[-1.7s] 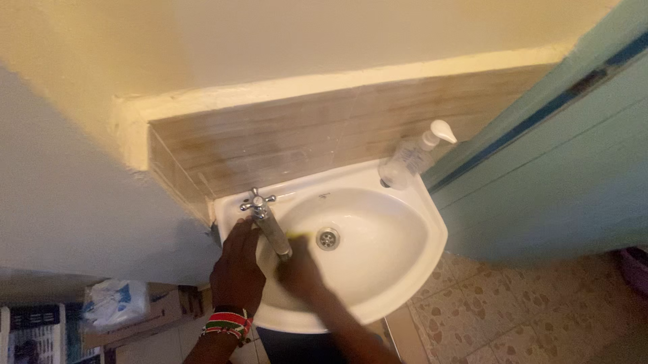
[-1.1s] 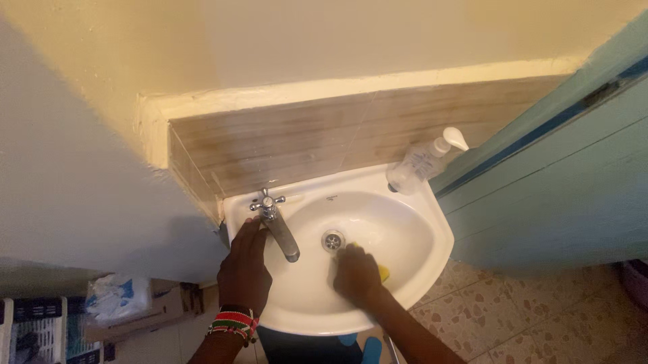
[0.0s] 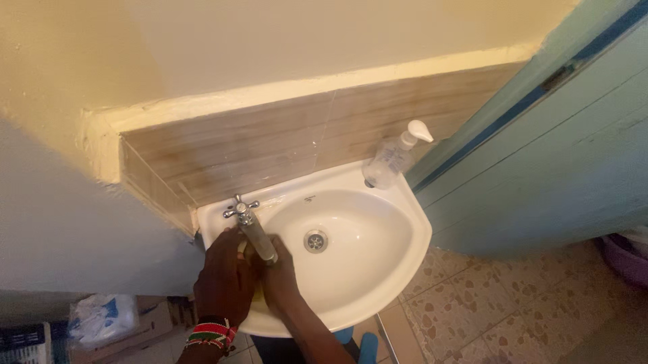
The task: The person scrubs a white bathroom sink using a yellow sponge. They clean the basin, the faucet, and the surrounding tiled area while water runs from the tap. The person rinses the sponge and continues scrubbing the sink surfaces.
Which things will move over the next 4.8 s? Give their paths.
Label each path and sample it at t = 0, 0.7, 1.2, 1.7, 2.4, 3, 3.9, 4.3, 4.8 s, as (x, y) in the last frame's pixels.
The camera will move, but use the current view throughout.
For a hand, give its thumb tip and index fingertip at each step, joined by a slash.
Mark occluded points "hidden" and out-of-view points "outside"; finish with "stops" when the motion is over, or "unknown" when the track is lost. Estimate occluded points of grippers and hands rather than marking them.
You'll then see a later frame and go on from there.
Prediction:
yellow scrub sponge: (256, 278) (259, 252) (257, 231) (255, 228) (259, 241) (257, 227) stops
right hand: (256, 249)/(251, 243) (258, 236)/(259, 225) (263, 213)/(259, 208) (263, 206)/(261, 202) (261, 230)/(263, 221) (265, 205)/(265, 203) (263, 204)/(266, 209) (262, 206)/(265, 209) (265, 211)/(266, 211)

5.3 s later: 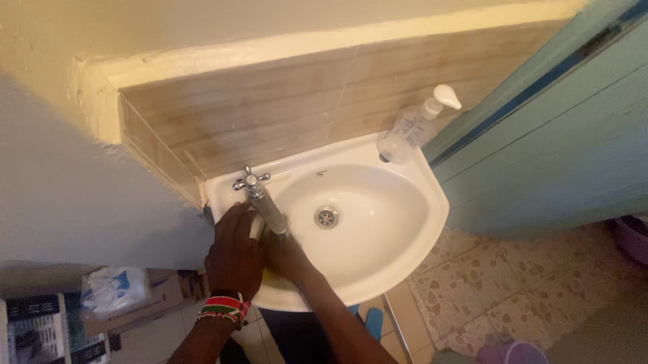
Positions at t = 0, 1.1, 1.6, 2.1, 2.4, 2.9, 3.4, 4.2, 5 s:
yellow scrub sponge: (268, 265) (268, 234) (266, 236) (257, 230) (255, 229) (252, 228) (255, 246) (254, 232) (263, 248)
left hand: (249, 242)/(252, 209) (244, 248)/(248, 216) (249, 238)/(254, 213) (254, 230)/(254, 211) (252, 230)/(251, 207) (253, 231)/(251, 210) (258, 234)/(249, 210) (250, 235)/(249, 211) (252, 235)/(248, 209)
right hand: (264, 238)/(269, 227) (270, 231)/(276, 222) (263, 231)/(265, 220) (255, 233)/(259, 226) (253, 227)/(259, 219) (246, 238)/(252, 218) (249, 240)/(252, 234) (251, 239)/(256, 226) (254, 247)/(256, 235)

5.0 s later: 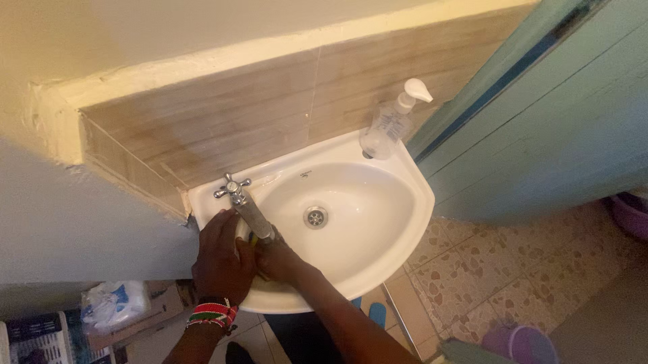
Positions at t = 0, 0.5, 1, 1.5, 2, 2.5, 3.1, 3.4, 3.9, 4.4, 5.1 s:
yellow scrub sponge: (255, 248) (297, 255) (297, 251) (297, 246) (303, 258) (281, 250) (248, 240) (257, 224) (254, 213) (255, 218) (252, 229)
right hand: (246, 247)/(248, 236) (256, 254)/(262, 246) (249, 269)/(248, 262) (255, 242)/(263, 226) (259, 250)/(264, 239) (249, 246)/(256, 229) (253, 224)/(255, 221) (263, 211)/(261, 210) (258, 203)/(265, 199) (255, 191)/(263, 202) (255, 226)/(259, 217)

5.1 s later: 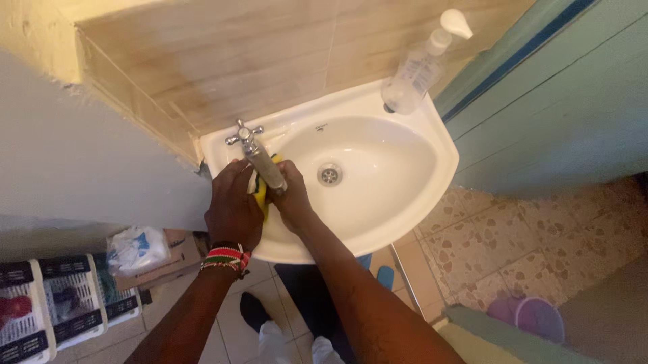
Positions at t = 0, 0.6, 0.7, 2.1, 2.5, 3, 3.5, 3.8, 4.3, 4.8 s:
yellow scrub sponge: (264, 187) (270, 186) (269, 187) (264, 178) (263, 180) (262, 168) (264, 160) (260, 180) (260, 184) (260, 177)
left hand: (248, 191)/(251, 164) (253, 192)/(256, 165) (255, 196)/(256, 166) (238, 201)/(250, 164) (237, 204)/(250, 169) (240, 198)/(249, 164) (241, 197)/(247, 163) (242, 203)/(247, 166) (248, 201)/(250, 165) (243, 197)/(249, 162)
right hand: (267, 184)/(272, 175) (276, 175)/(281, 170) (273, 177)/(276, 174) (262, 168)/(269, 151) (264, 172)/(268, 157) (268, 158)/(270, 148) (270, 144)/(270, 143) (262, 170)/(267, 156) (263, 172)/(266, 159) (264, 164)/(268, 152)

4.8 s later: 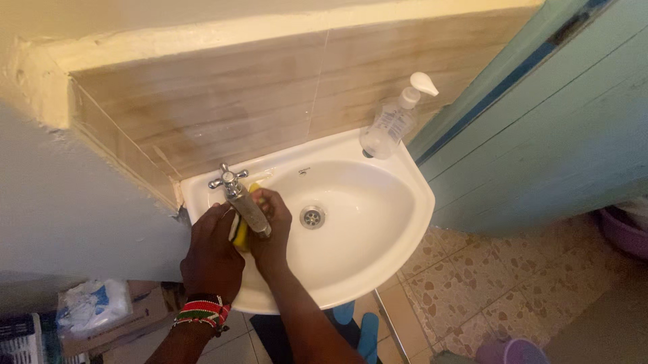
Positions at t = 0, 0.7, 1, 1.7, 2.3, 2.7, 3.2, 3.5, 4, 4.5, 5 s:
yellow scrub sponge: (244, 220) (244, 218) (257, 189) (277, 181) (250, 217) (246, 229) (244, 226) (246, 216) (243, 230) (241, 250) (248, 255)
right hand: (247, 208)/(251, 196) (249, 207)/(253, 199) (277, 172)/(272, 174) (280, 169)/(282, 166) (257, 204)/(260, 196) (249, 217)/(254, 204) (248, 213)/(254, 201) (250, 205)/(254, 194) (253, 215)/(255, 205) (238, 241)/(240, 229) (231, 274)/(227, 261)

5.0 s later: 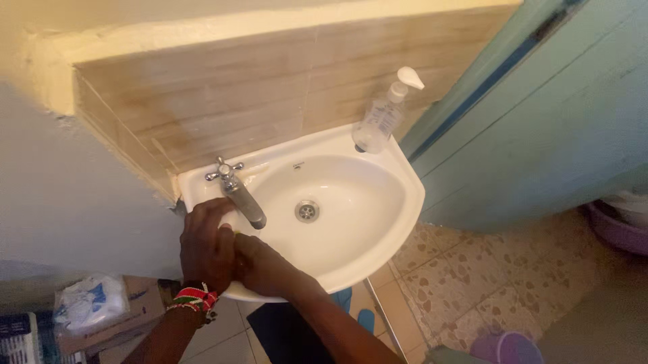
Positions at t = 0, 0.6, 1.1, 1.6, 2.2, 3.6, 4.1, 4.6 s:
yellow scrub sponge: (244, 246) (252, 252) (275, 202) (264, 219) (249, 241) (243, 212) (243, 216) (245, 203)
left hand: (225, 227)/(232, 207) (234, 227)/(233, 211) (233, 232)/(232, 212) (237, 233)/(234, 214) (237, 227)/(231, 211) (227, 228)/(229, 217) (223, 232)/(227, 215) (225, 234)/(228, 216)
right hand: (228, 263)/(224, 252) (234, 232)/(241, 223) (268, 226)/(265, 210) (294, 260)/(298, 257) (252, 220)/(258, 209) (246, 201)/(249, 193) (243, 201)/(247, 191) (249, 186)/(248, 183)

